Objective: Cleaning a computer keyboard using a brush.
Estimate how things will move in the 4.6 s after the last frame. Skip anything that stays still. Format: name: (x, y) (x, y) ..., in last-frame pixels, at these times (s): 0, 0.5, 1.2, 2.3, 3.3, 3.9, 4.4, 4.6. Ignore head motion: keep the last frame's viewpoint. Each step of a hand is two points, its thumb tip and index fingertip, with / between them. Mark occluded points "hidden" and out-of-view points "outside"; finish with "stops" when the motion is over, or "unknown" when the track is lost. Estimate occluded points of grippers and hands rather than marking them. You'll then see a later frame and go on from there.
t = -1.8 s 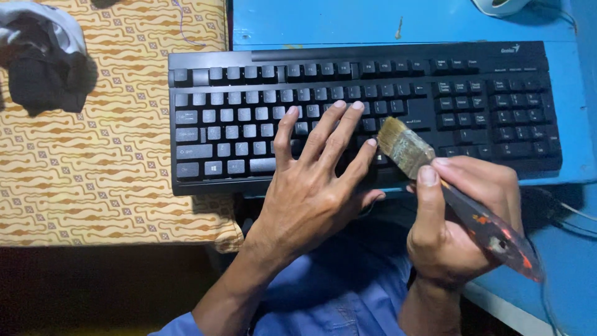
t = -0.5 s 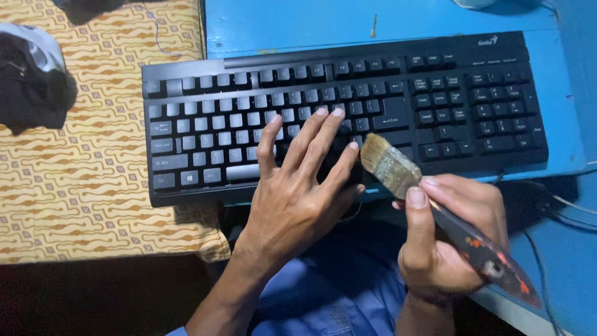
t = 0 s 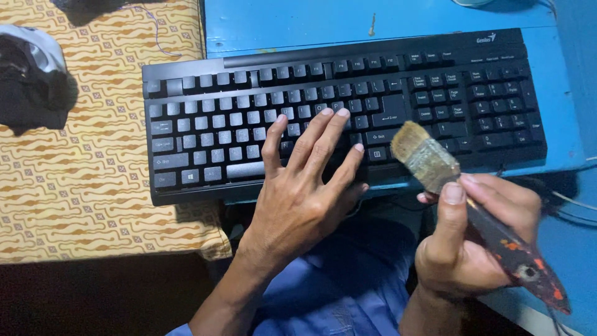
paintbrush with dark paint-flecked handle: (474, 211) (446, 218) (480, 221) (533, 214) (571, 204) (513, 180) (385, 153) (380, 151)
left hand: (364, 190)/(360, 152) (368, 192)/(365, 153) (376, 195)/(376, 158) (433, 186)/(439, 156) (438, 186)/(450, 145) (409, 183)/(411, 130) (328, 168)/(294, 121) (328, 164)/(298, 115)
right hand: (451, 186)/(467, 185) (429, 189)/(439, 196) (461, 196)/(474, 196) (512, 187)/(522, 190) (557, 175)/(573, 174) (492, 153)/(513, 153) (364, 134)/(376, 129) (359, 130)/(367, 132)

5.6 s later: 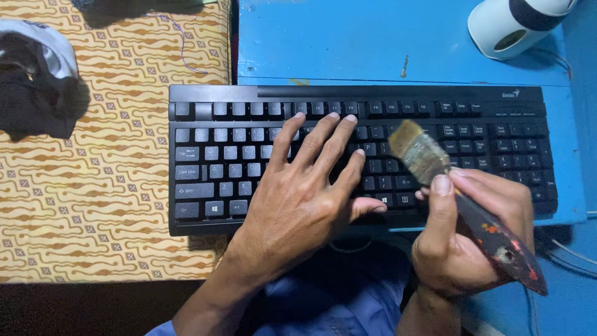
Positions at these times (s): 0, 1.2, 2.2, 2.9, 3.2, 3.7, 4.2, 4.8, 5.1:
paintbrush with dark paint-flecked handle: (464, 203) (450, 223) (398, 229) (363, 225) (351, 223) (326, 224) (312, 223) (303, 237) (310, 249)
left hand: (380, 209)/(354, 155) (372, 220)/(350, 167) (328, 217)/(307, 181) (299, 216)/(275, 180) (288, 218)/(264, 179) (264, 218)/(238, 181) (246, 221)/(221, 183) (233, 229)/(202, 192) (244, 242)/(215, 200)
right hand: (446, 177)/(457, 184) (436, 195)/(446, 199) (378, 204)/(387, 207) (347, 201)/(354, 207) (333, 200)/(341, 206) (307, 199)/(319, 201) (288, 201)/(302, 197) (286, 214)/(296, 210) (288, 224)/(301, 219)

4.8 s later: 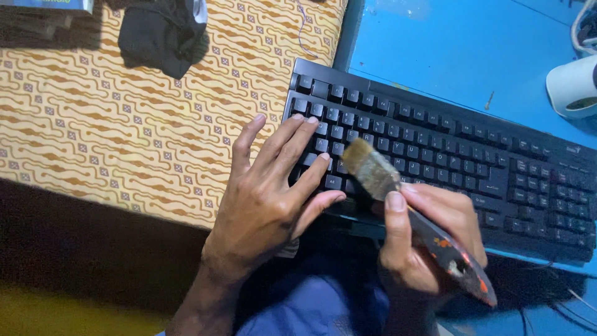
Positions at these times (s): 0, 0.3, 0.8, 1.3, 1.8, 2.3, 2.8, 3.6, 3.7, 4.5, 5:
paintbrush with dark paint-flecked handle: (416, 218) (419, 230) (444, 243) (444, 254) (462, 263) (481, 271) (498, 280) (439, 295) (420, 287) (358, 264) (416, 276)
left hand: (339, 200)/(322, 160) (346, 213)/(333, 169) (361, 224)/(346, 182) (367, 233)/(358, 193) (378, 238)/(368, 199) (389, 245)/(382, 205) (406, 251)/(402, 210) (350, 234)/(356, 212) (328, 227)/(334, 206) (300, 218)/(295, 191) (343, 227)/(346, 203)
right hand: (400, 195)/(414, 193) (399, 205)/(415, 203) (429, 217)/(438, 221) (427, 230)/(437, 234) (443, 234)/(455, 239) (466, 243)/(475, 246) (486, 251)/(495, 252) (423, 270)/(440, 274) (398, 266)/(401, 277) (342, 247)/(353, 245) (401, 256)/(402, 284)

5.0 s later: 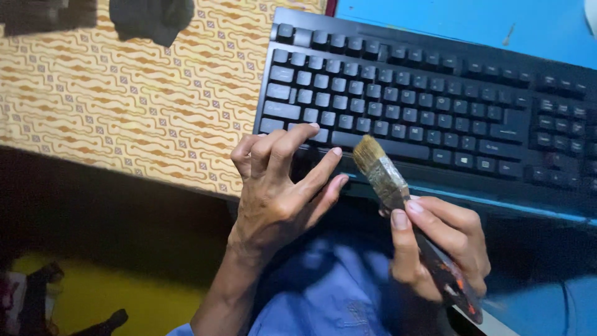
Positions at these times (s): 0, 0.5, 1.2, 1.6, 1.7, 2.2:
paintbrush with dark paint-flecked handle: (414, 228) (503, 244) (591, 263) (511, 212) (528, 219) (521, 191)
left hand: (339, 182)/(338, 153) (388, 192)/(396, 165) (451, 215)/(465, 185) (419, 185)/(427, 149) (406, 182)/(412, 146) (372, 173)/(369, 140)
right hand: (400, 209)/(398, 235) (487, 227)/(491, 229) (576, 251)/(596, 252) (506, 202)/(512, 207) (506, 194)/(512, 196) (505, 165)/(520, 169)

